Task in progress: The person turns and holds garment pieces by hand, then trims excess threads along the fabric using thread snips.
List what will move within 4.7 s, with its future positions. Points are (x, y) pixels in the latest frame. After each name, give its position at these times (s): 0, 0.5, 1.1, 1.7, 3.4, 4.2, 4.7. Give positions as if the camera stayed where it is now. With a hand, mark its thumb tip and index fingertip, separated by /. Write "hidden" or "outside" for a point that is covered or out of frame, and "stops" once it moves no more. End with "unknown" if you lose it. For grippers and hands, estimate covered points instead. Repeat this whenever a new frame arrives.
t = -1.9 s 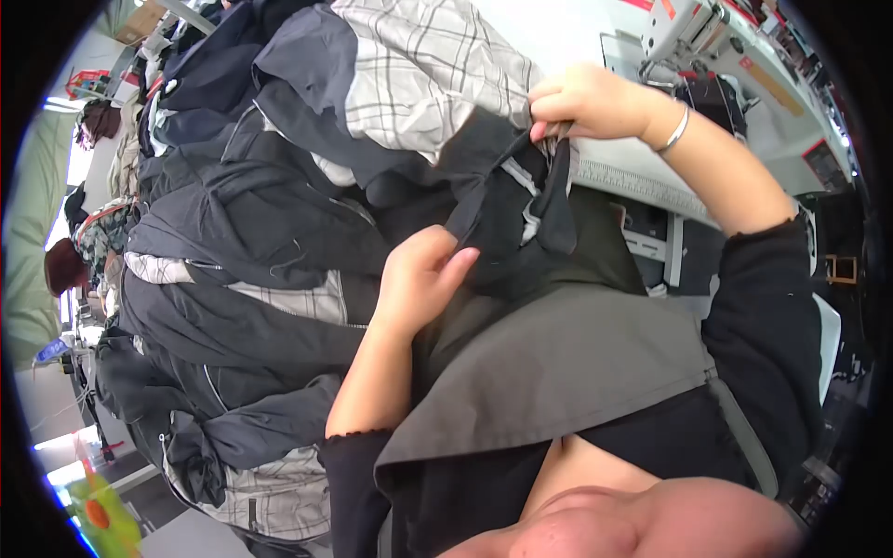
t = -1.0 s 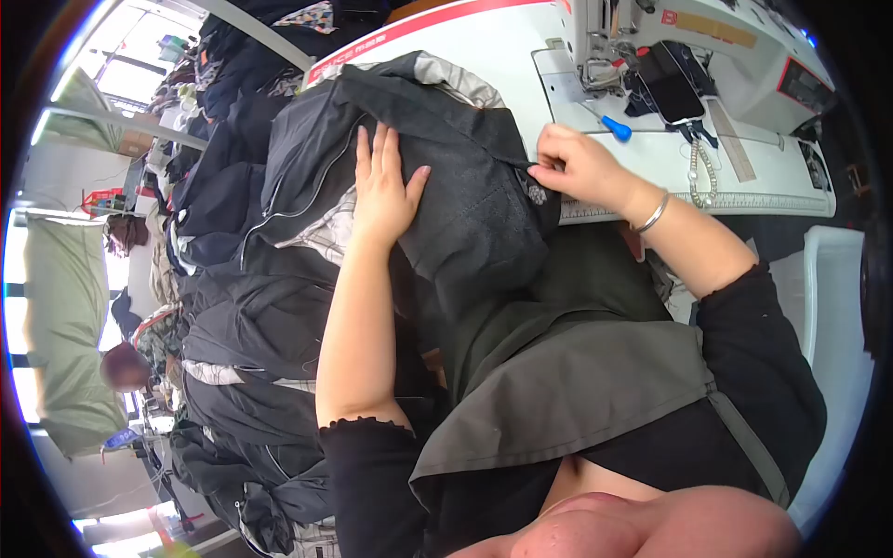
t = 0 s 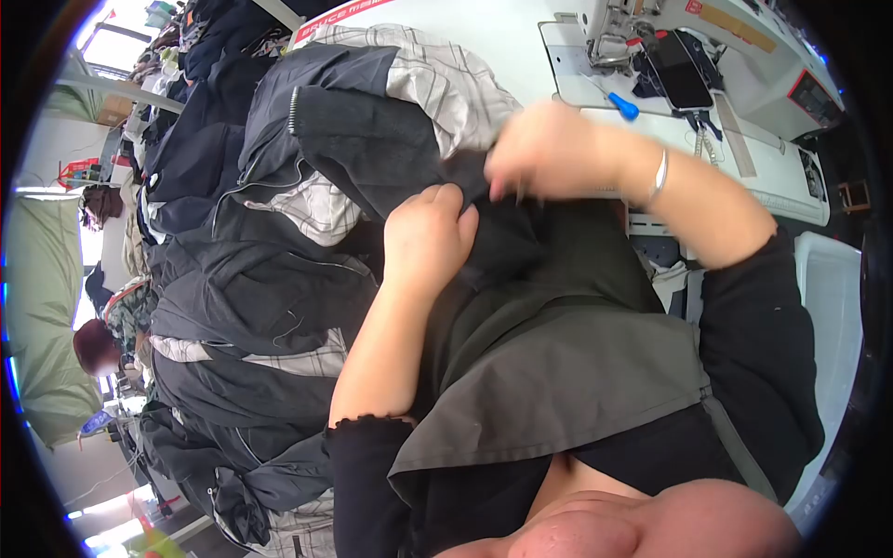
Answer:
dark grey jacket with plaid lining: (391, 139) (396, 147) (397, 151) (403, 163) stops
black thread snips: hidden hidden (533, 246) (536, 281) (547, 274) stops
left hand: (468, 209)/(452, 209) (438, 227)/(423, 232) (449, 233)/(447, 240) (463, 233)/(441, 245) (484, 265)/(478, 260) (511, 313)/(492, 313) (479, 320)/(479, 321)
right hand: (518, 182)/(515, 179) (515, 114)/(521, 106) (512, 261)/(501, 231) (518, 296)/(521, 282) (526, 288)/(527, 281) stops

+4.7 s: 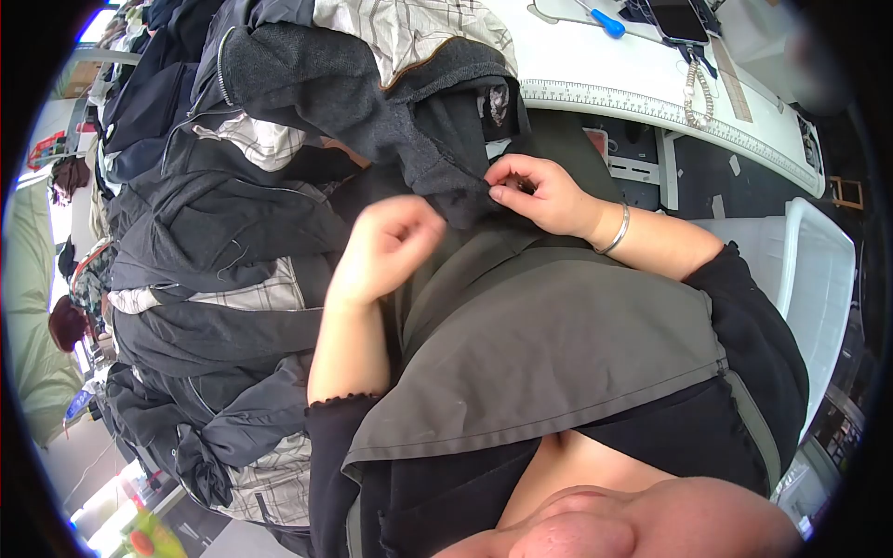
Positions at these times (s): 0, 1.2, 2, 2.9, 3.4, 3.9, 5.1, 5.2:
black thread snips: (518, 183) (511, 211) (541, 238) (545, 196) (541, 204) (521, 201) hidden hidden
left hand: (435, 236)/(435, 237) (454, 203)/(443, 194) (383, 180)/(399, 160) (458, 221)/(456, 211) (468, 214)/(464, 220) (463, 217)/(456, 226) (444, 217)/(436, 227) (449, 211)/(451, 211)
right hand: (493, 196)/(488, 190) (488, 219)/(469, 207) (498, 243)/(496, 232) (503, 221)/(501, 203) (502, 232)/(505, 211) (492, 217)/(505, 216) (490, 242)/(476, 231) (487, 239)/(485, 225)

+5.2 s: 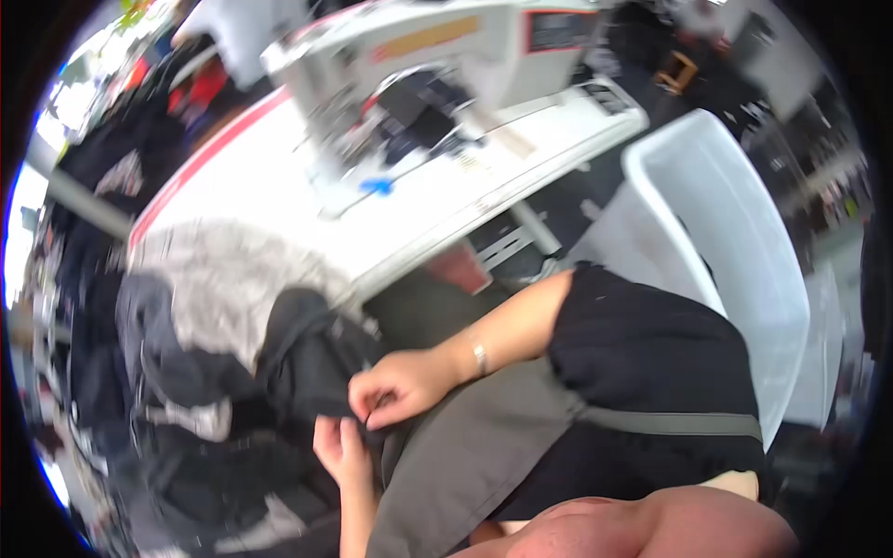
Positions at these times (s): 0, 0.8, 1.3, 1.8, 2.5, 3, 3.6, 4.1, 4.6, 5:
black thread snips: hidden hidden hidden (382, 402) (380, 402) (366, 365) (338, 407) (331, 411) stops
left hand: (347, 417)/(348, 416) (354, 417)/(356, 410) (315, 418)/(314, 404) (330, 415)/(325, 399) (331, 413)/(334, 402) (324, 422)/(329, 411) (325, 437)/(341, 414) (332, 436)/(347, 409) (333, 437)/(352, 415) (337, 435)/(355, 416)
right hand: (376, 426)/(369, 417) (370, 410)/(362, 400) (376, 412)/(369, 400) (382, 409)/(351, 417) (387, 413)/(341, 412) (375, 380)/(343, 362) (356, 402)/(326, 399) stops

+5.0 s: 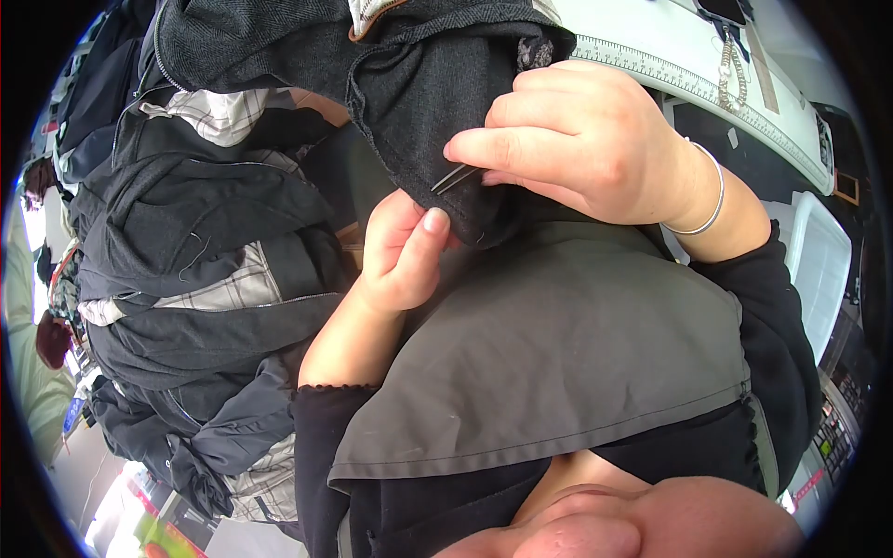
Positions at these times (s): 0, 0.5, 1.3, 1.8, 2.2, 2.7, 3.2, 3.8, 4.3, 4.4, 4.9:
dark grey jacket with plaid lining: (325, 25) (324, 26) (327, 25) (327, 25) (328, 24) (325, 22) (325, 20) (322, 5) outside (275, 7) (262, 4)
black thread snips: (465, 173) (462, 176) (484, 156) (502, 145) (525, 122) (483, 159) (494, 154) (511, 112) (506, 130) (497, 143) (490, 161)
left hand: (438, 210)/(482, 196) (433, 209)/(476, 192) (483, 206)/(455, 217) (471, 190)/(443, 214) (459, 182)/(453, 218) (455, 184)/(430, 193) (485, 213)/(434, 205) (473, 158)/(451, 185) (466, 170)/(439, 182) (457, 183)/(428, 175) (455, 192)/(428, 191)
right hand: (506, 174)/(474, 146) (498, 181)/(471, 154) (458, 189)/(499, 171) (463, 171)/(501, 180) (487, 141)/(518, 165) (463, 220)/(494, 162) (461, 185)/(496, 178) (459, 130)/(496, 157) (466, 151)/(509, 157) (463, 164)/(507, 166) (454, 213)/(490, 167)

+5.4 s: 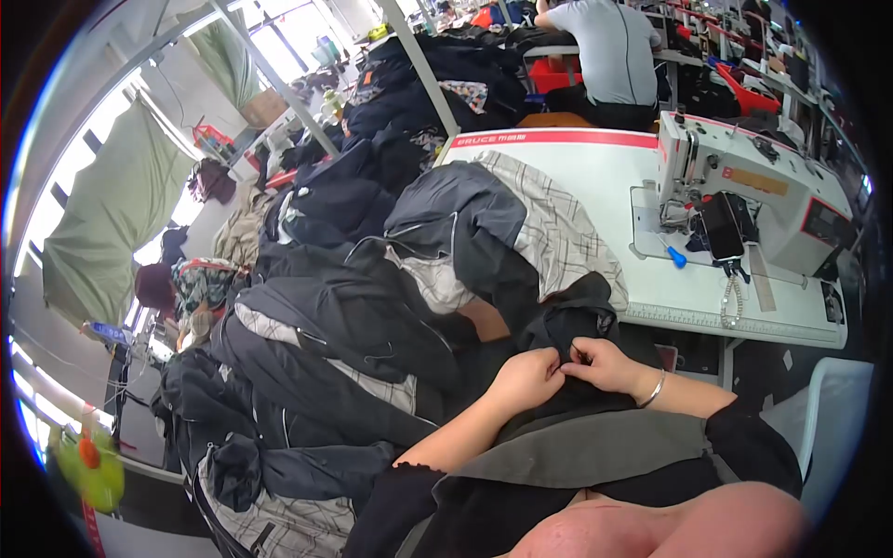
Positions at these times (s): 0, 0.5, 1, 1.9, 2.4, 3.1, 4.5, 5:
dark grey jacket with plaid lining: (502, 254) (504, 252) (507, 252) (518, 261) (517, 259) (519, 266) (503, 254) (502, 255)
black thread snips: (583, 357) (592, 345) (597, 308) (580, 345) (586, 308) (570, 324) (549, 348) (537, 347)
left hand: (562, 374)/(549, 372) (574, 369)/(557, 376) (546, 333)/(547, 331) (565, 358)/(559, 366) (541, 335)/(562, 326) (560, 343)/(548, 352) (535, 361)/(542, 376) (528, 359)/(533, 373)
right hand: (563, 372)/(579, 366) (576, 366)/(580, 356) (577, 324)/(589, 322) (562, 367)/(572, 343) (563, 321)/(567, 312) (562, 339)/(552, 319) (537, 370)/(530, 356) (524, 369)/(521, 357)

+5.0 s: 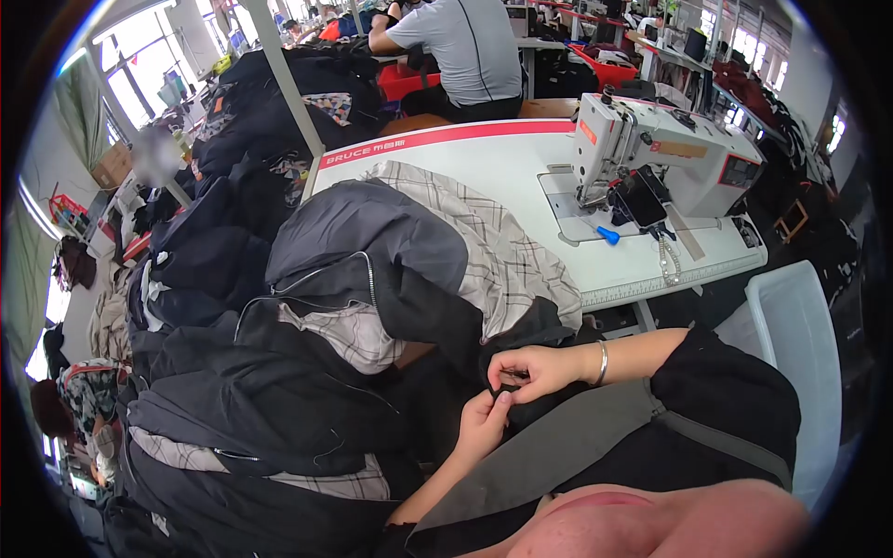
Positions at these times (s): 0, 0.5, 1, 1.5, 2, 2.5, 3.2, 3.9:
dark grey jacket with plaid lining: (433, 283) (429, 286) (430, 287) (433, 287) (433, 289) (430, 308) stops
black thread snips: (515, 375) (526, 378) (521, 377) (518, 378) (522, 374) (388, 481) (454, 378) (527, 248)
left hand: (505, 390)/(515, 402) (513, 395)/(524, 396) (507, 392)/(516, 398) (503, 393)/(515, 395) (506, 392)/(516, 398) (506, 391)/(507, 400) (507, 400)/(508, 411) (848, 399)/(843, 366)
right hand: (511, 404)/(501, 392) (517, 401)/(510, 391) (508, 400)/(502, 389) (506, 401)/(499, 389) (512, 395)/(505, 386) (389, 500)/(387, 509) (642, 531)/outside (502, 253)/(501, 280)

